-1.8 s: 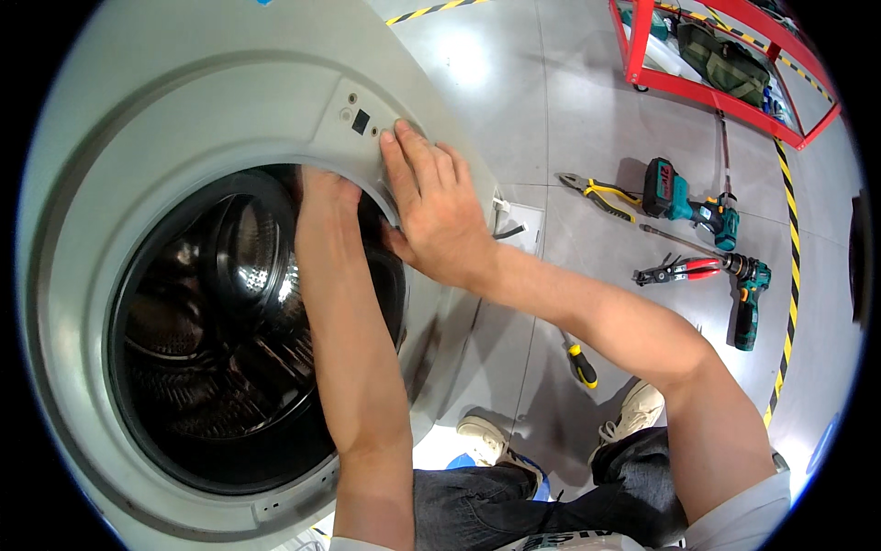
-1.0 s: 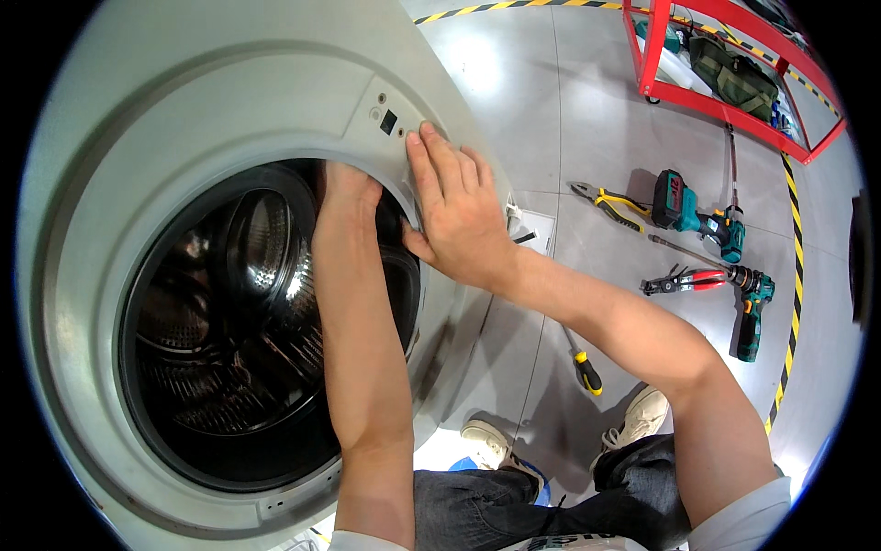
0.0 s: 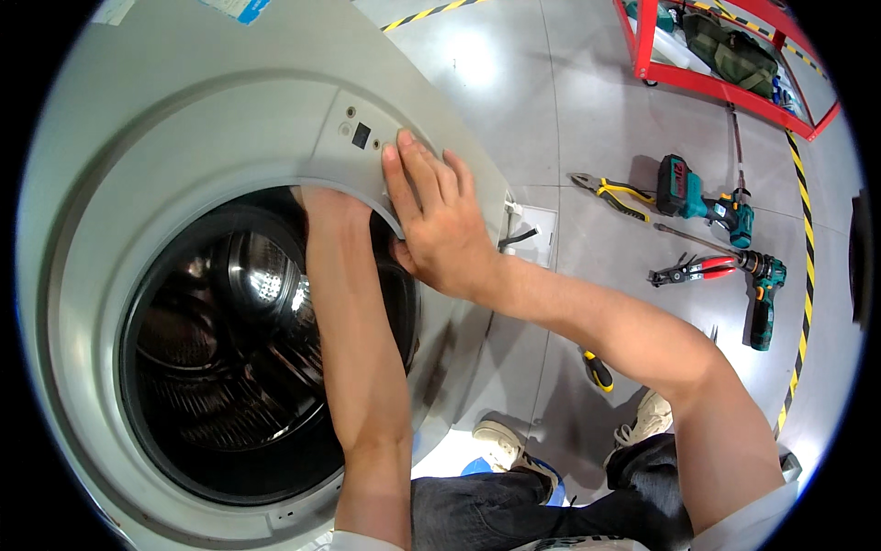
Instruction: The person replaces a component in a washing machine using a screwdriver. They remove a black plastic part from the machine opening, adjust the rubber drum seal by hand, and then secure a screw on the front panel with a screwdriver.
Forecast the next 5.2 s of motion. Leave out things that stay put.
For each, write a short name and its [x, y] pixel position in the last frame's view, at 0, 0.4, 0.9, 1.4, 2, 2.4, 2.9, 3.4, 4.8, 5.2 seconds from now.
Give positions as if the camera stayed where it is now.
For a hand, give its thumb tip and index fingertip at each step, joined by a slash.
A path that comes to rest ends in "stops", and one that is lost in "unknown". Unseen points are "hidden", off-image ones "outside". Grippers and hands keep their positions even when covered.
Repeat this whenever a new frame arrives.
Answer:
left hand: [282, 123]/[321, 88] [282, 117]/[325, 94] [290, 120]/[321, 103] [270, 135]/[312, 104] [267, 133]/[309, 106] [277, 131]/[318, 108] [297, 118]/[324, 97] [340, 137]/[360, 116] [396, 136]/[390, 119] [361, 145]/[363, 131]
right hand: [405, 239]/[395, 153] [398, 246]/[391, 158] [398, 242]/[390, 156] [396, 248]/[384, 163] [394, 250]/[386, 161] [396, 250]/[385, 162] [405, 237]/[396, 153] [409, 221]/[408, 143] [420, 214]/[416, 137] [418, 219]/[408, 145]

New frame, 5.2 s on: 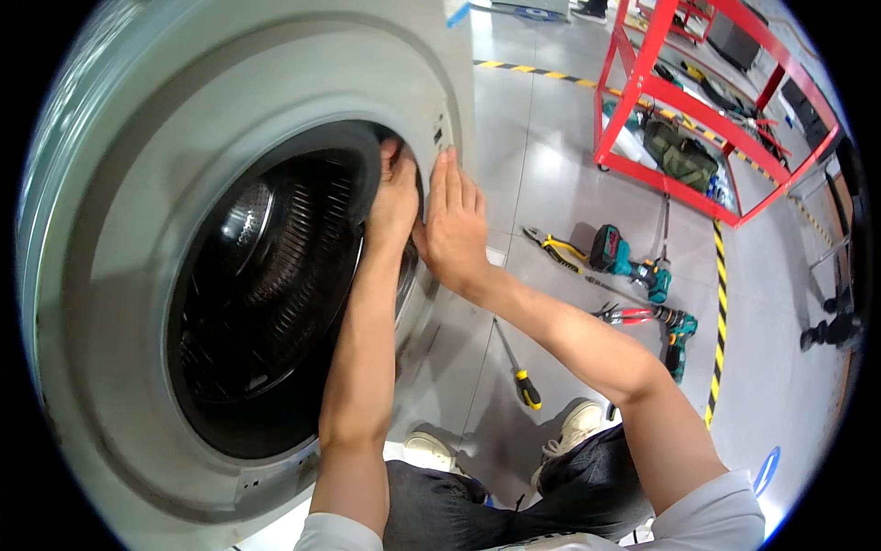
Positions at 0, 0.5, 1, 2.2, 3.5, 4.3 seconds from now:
left hand: [410, 145]/[409, 136] [401, 156]/[396, 140] [395, 158]/[392, 142] [396, 158]/[390, 136] [365, 173]/[364, 166] [359, 160]/[374, 153]
right hand: [428, 217]/[450, 157] [424, 219]/[442, 161] [422, 220]/[442, 160] [426, 215]/[445, 158] [422, 207]/[437, 181] [389, 228]/[393, 181]

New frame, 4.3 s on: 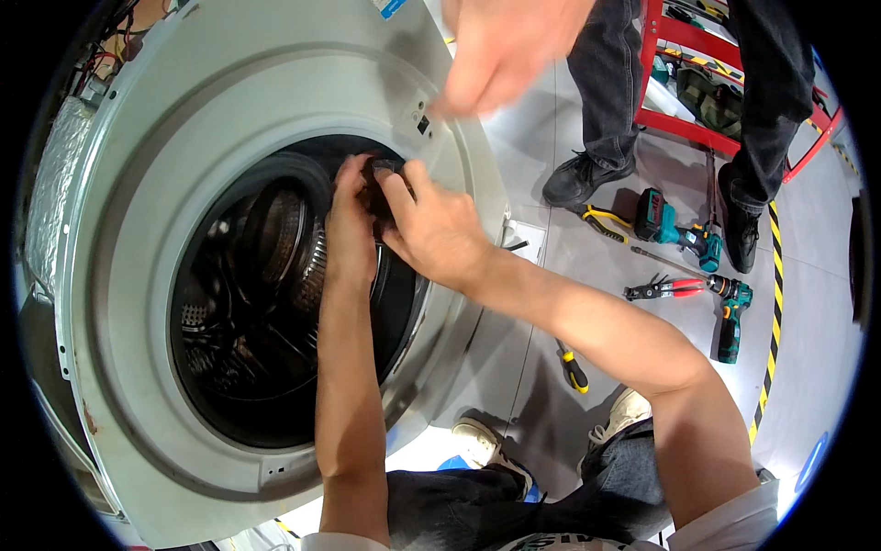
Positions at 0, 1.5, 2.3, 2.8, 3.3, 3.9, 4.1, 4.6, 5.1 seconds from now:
black plastic door lock: [380, 182] hidden [377, 218] [382, 198] [383, 204] [388, 214] [386, 185] [400, 180] hidden
left hand: [352, 165]/[371, 154] [383, 145]/[381, 141] [346, 197]/[351, 179] [382, 215]/[379, 190] [378, 198]/[375, 179] [384, 191]/[378, 171] [387, 184]/[374, 153] [389, 152]/[378, 138] [393, 145]/[380, 141]
right hand: [394, 226]/[387, 180] [398, 247]/[399, 217] [390, 238]/[403, 206] [386, 233]/[399, 206] [397, 239]/[404, 214] [390, 239]/[401, 208] [384, 215]/[394, 213] [387, 198]/[389, 205] [388, 197]/[397, 206]

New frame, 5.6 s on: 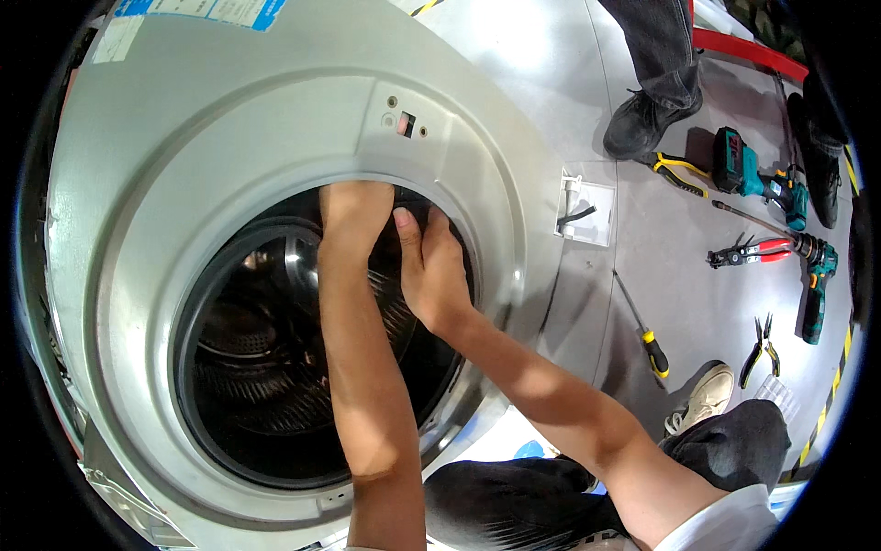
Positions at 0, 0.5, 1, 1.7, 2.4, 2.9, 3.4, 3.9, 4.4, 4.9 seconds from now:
left hand: [399, 136]/[373, 139] [365, 148]/[360, 145] [385, 164]/[380, 152] [373, 152]/[377, 140] [372, 152]/[373, 140] [385, 153]/[375, 132] [382, 145]/[374, 127] [374, 156]/[369, 138] [371, 158]/[359, 136] [404, 159]/[390, 131]
right hand: [402, 213]/[419, 207] [394, 185]/[390, 187] [396, 172]/[385, 167] [454, 171]/[410, 168] [451, 206]/[458, 188] [411, 193]/[438, 119] [417, 179]/[436, 105] [422, 177]/[444, 112] [420, 160]/[433, 107] [418, 154]/[430, 109]

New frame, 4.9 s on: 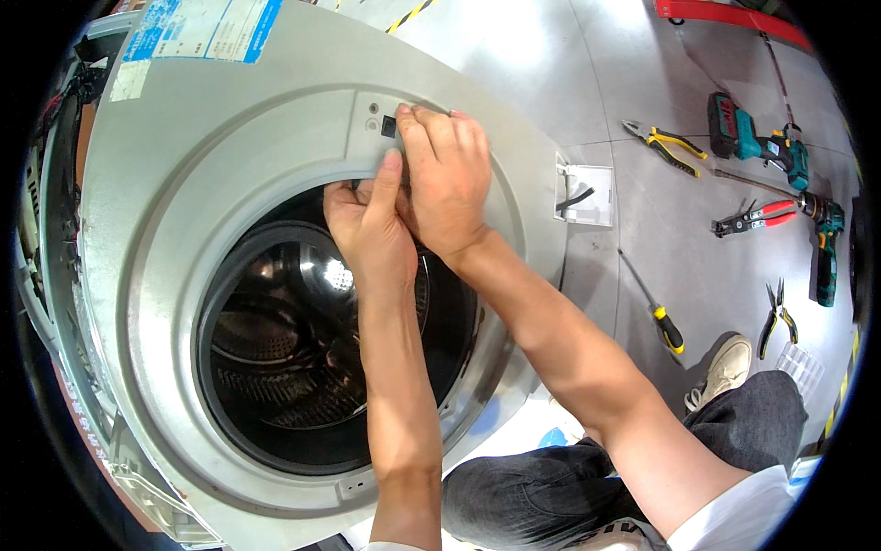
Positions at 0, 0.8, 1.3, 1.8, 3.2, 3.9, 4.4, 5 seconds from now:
right hand: [404, 154]/[409, 113] [405, 168]/[398, 120] [415, 186]/[393, 126] [428, 206]/[444, 140] unknown

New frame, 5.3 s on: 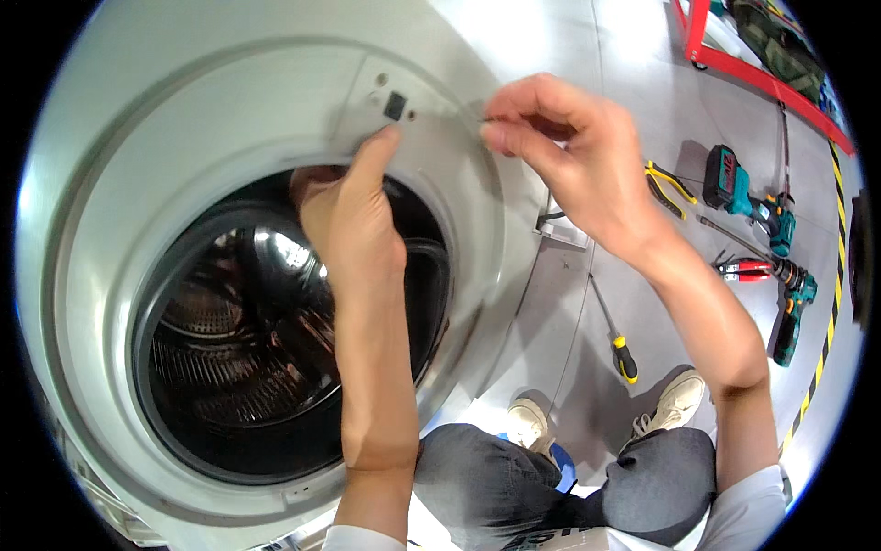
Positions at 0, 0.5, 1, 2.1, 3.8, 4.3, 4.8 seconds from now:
small metal screw: [486, 120] [416, 113] [405, 113] hidden hidden hidden hidden
left hand: [389, 130]/[344, 109] [384, 135]/[358, 115] [384, 132]/[361, 116] [387, 131]/[352, 127] unknown
right hand: [507, 137]/[508, 119] [436, 121]/[441, 109] [426, 122]/[427, 108] [423, 126]/[437, 123] [692, 460]/[690, 464] [548, 501]/[545, 504] [603, 502]/[599, 506]

